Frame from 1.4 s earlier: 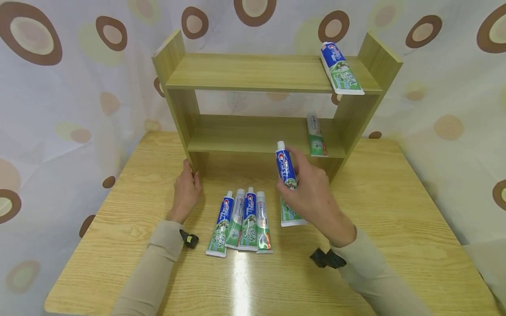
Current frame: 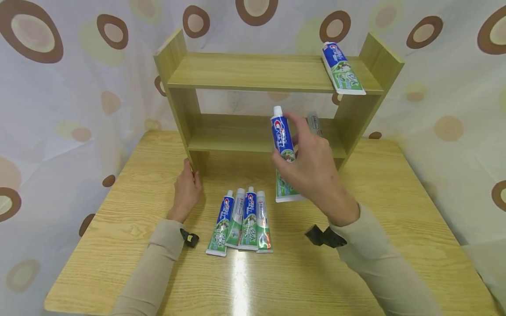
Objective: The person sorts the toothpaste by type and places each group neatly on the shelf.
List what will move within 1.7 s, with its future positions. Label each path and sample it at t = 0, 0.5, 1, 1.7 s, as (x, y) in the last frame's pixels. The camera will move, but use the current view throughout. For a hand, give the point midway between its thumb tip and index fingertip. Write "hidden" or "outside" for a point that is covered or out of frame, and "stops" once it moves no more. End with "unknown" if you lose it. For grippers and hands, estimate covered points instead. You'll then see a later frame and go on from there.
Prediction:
blue and green Crest toothpaste tube: (285, 155) (284, 145) (284, 137) (303, 107)
right hand: (284, 133) (281, 122) (281, 115) (298, 86)

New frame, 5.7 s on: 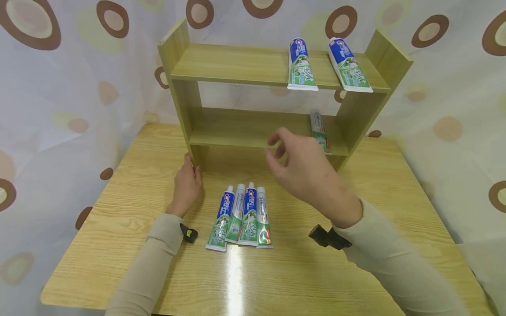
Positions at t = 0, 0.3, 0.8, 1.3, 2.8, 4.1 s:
silver and green toothpaste tube: (263, 219) (263, 219) (263, 219) (263, 219) (269, 223) (276, 211)

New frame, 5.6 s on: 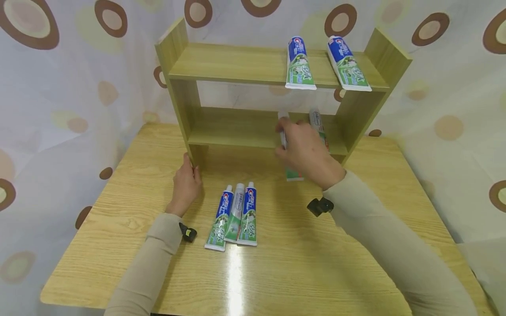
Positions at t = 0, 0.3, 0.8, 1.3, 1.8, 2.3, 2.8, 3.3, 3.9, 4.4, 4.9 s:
silver and green toothpaste tube: (289, 147) (286, 140) (288, 136) (286, 134) stops
right hand: (283, 140) (282, 131) (284, 126) (283, 125) (285, 130) (284, 128) (283, 126) (276, 129) (258, 167) (251, 192) (250, 196)

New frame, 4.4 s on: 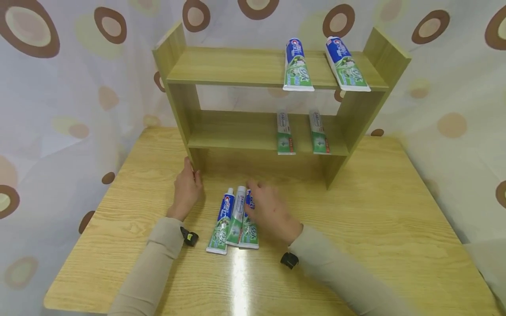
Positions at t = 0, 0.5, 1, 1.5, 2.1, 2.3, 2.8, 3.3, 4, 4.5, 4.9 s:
blue and green Crest toothpaste tube: (250, 219) (250, 219) (250, 218) (252, 217) (255, 220) (255, 220) (255, 220) (254, 219) (255, 212) (256, 207) (253, 201)
right hand: (252, 194) (251, 198) (251, 200) (251, 202) (251, 205) (251, 205) (252, 204) (253, 203) (254, 197) (255, 192) (251, 186)

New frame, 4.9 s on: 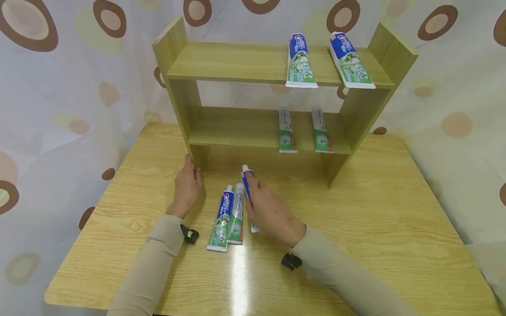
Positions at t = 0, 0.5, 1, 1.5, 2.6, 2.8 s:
blue and green Crest toothpaste tube: (254, 199) (251, 189) (243, 183) (235, 166) (235, 112) (240, 93)
right hand: (252, 184) (250, 174) (243, 166) (233, 148) (225, 98) (229, 82)

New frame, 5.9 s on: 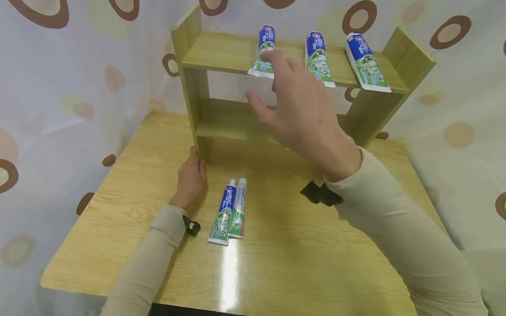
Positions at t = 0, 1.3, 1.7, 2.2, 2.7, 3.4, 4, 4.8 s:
silver and green toothpaste tube: hidden (239, 210) (240, 210) (243, 211) (244, 212) (245, 210) (245, 194) (249, 176)

